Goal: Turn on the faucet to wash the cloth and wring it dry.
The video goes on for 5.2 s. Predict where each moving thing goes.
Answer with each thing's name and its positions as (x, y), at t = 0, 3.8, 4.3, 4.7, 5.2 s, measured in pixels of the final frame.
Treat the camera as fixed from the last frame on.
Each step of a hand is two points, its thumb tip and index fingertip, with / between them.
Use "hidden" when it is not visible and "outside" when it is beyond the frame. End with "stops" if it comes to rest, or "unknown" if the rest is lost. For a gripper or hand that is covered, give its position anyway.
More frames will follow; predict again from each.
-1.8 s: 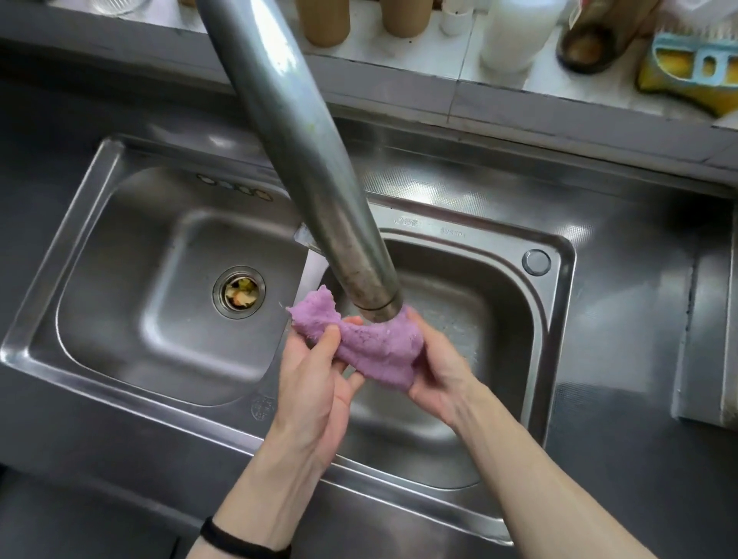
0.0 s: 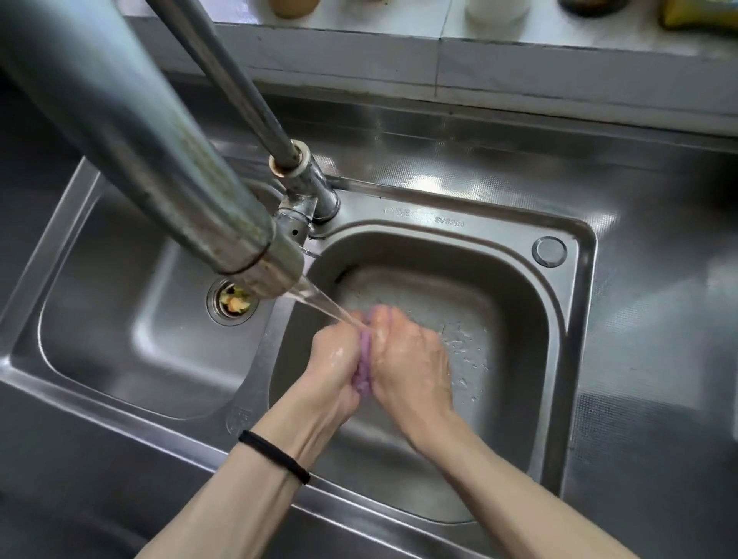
pink and gray cloth: (363, 357) (402, 360) (373, 346) (375, 344) (377, 324)
left hand: (367, 318)/(380, 326) (399, 320)/(415, 330) (340, 313)/(340, 300) (353, 294)/(357, 298) (377, 298)/(378, 303)
right hand: (378, 313)/(377, 330) (432, 331)/(414, 346) (396, 342)/(390, 340) (394, 335)/(384, 337) (379, 319)/(375, 327)

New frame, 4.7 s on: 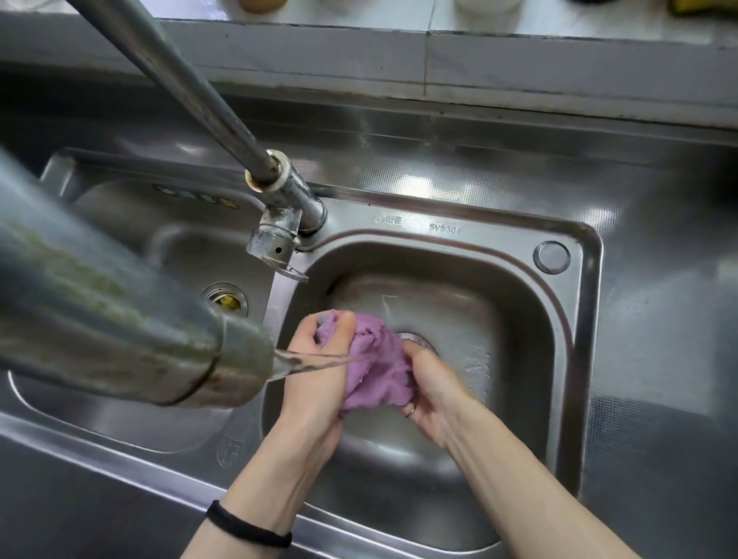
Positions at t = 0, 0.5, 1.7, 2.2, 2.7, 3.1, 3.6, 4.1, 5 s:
pink and gray cloth: (371, 362) (372, 343) (367, 360) (347, 360) (370, 368) (371, 369) (370, 365) (358, 372) (368, 370)
left hand: (345, 312)/(349, 316) (371, 318)/(372, 324) unknown
right hand: (391, 348)/(380, 352) (374, 335)/(370, 344) (344, 360)/(361, 346) (355, 333)/(362, 351) (415, 331)/(390, 345) (391, 328)/(370, 349) (385, 330)/(381, 357) (350, 354)/(351, 350) (404, 337)/(382, 351)

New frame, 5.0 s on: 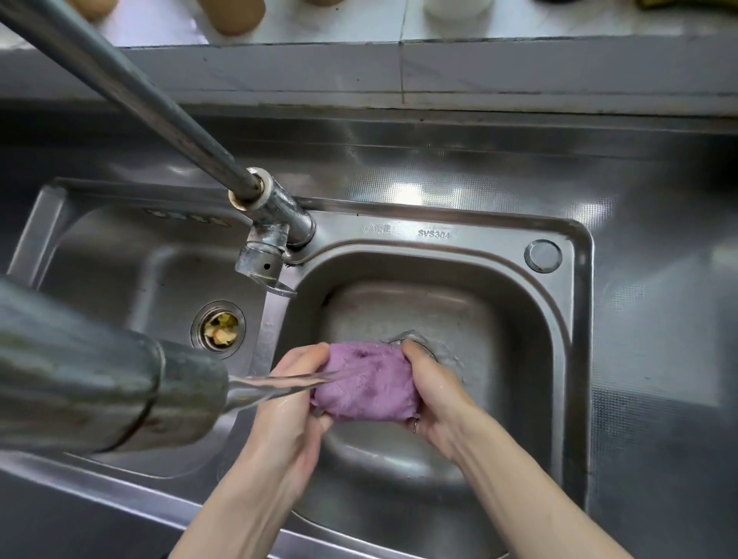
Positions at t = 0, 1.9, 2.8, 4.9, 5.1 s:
pink and gray cloth: (367, 382) (370, 399) (377, 373) hidden (370, 380)
left hand: (324, 348)/(338, 350) (379, 359)/(394, 370) (267, 316)/(299, 317) unknown
right hand: (402, 345)/(380, 361) (400, 340)/(385, 368) (401, 340)/(368, 347) unknown

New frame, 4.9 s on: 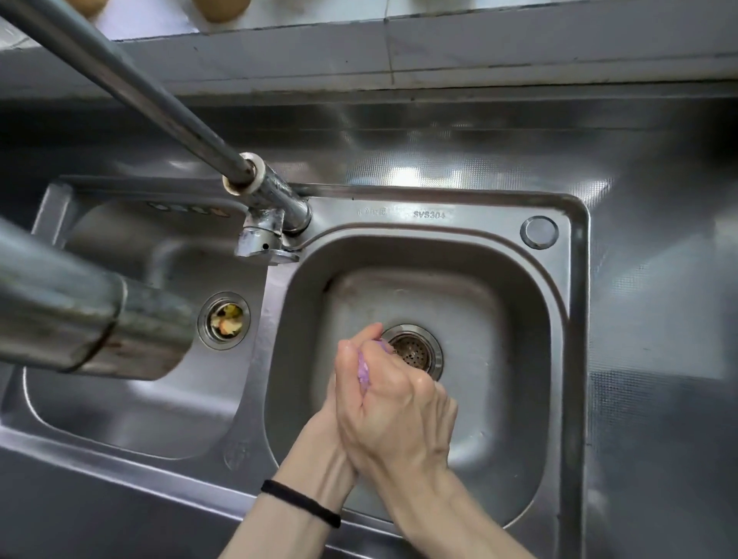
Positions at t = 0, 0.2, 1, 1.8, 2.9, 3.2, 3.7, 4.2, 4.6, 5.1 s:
pink and gray cloth: hidden (368, 360) (400, 391) (411, 380) (397, 384) (396, 379) (411, 382) (418, 370) (392, 388) hidden

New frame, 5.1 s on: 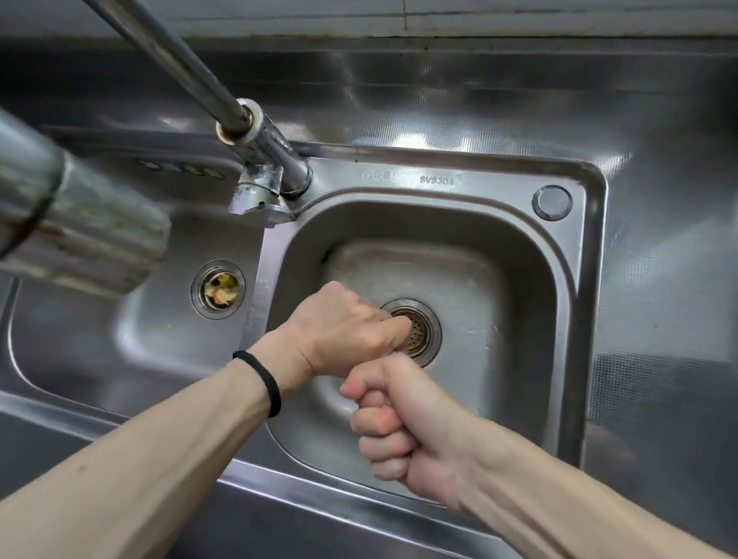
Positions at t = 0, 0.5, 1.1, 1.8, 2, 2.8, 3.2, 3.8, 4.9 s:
pink and gray cloth: hidden hidden (387, 346) (390, 346) (400, 342) (410, 331) (410, 306) (399, 309) (360, 315)
left hand: (389, 331)/(381, 343) (395, 326)/(398, 340) (390, 335)/(384, 337) (382, 389)/(387, 323) (388, 359)/(402, 330) (365, 341)/(329, 331) (293, 329)/(302, 313) (381, 297)/(389, 277) (387, 277)/(316, 235)
right hand: (344, 400)/(393, 398) (341, 385)/(393, 394) (341, 359)/(385, 375) (408, 322)/(402, 319) (423, 303)/(413, 303) (460, 294)/(457, 304) (535, 278)/(529, 290) (398, 275)/(384, 291) (359, 305)/(363, 253)

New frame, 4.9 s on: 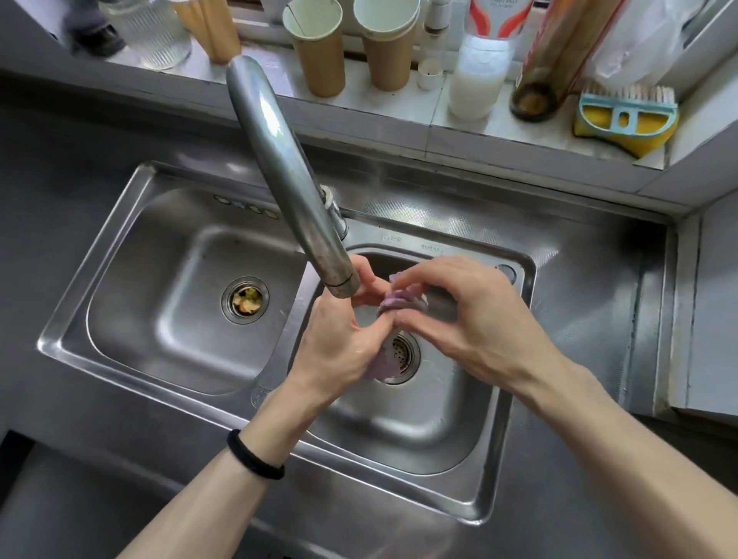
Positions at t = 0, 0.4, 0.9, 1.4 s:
pink and gray cloth: (392, 323) (427, 310) (445, 308) (333, 391)
left hand: (406, 306)/(382, 283) (407, 338)/(401, 331) (373, 348)/(371, 348) (178, 423)/(182, 412)
right hand: (392, 318)/(396, 293) (439, 271)/(443, 281) (522, 239)/(517, 248) (593, 239)/(578, 254)

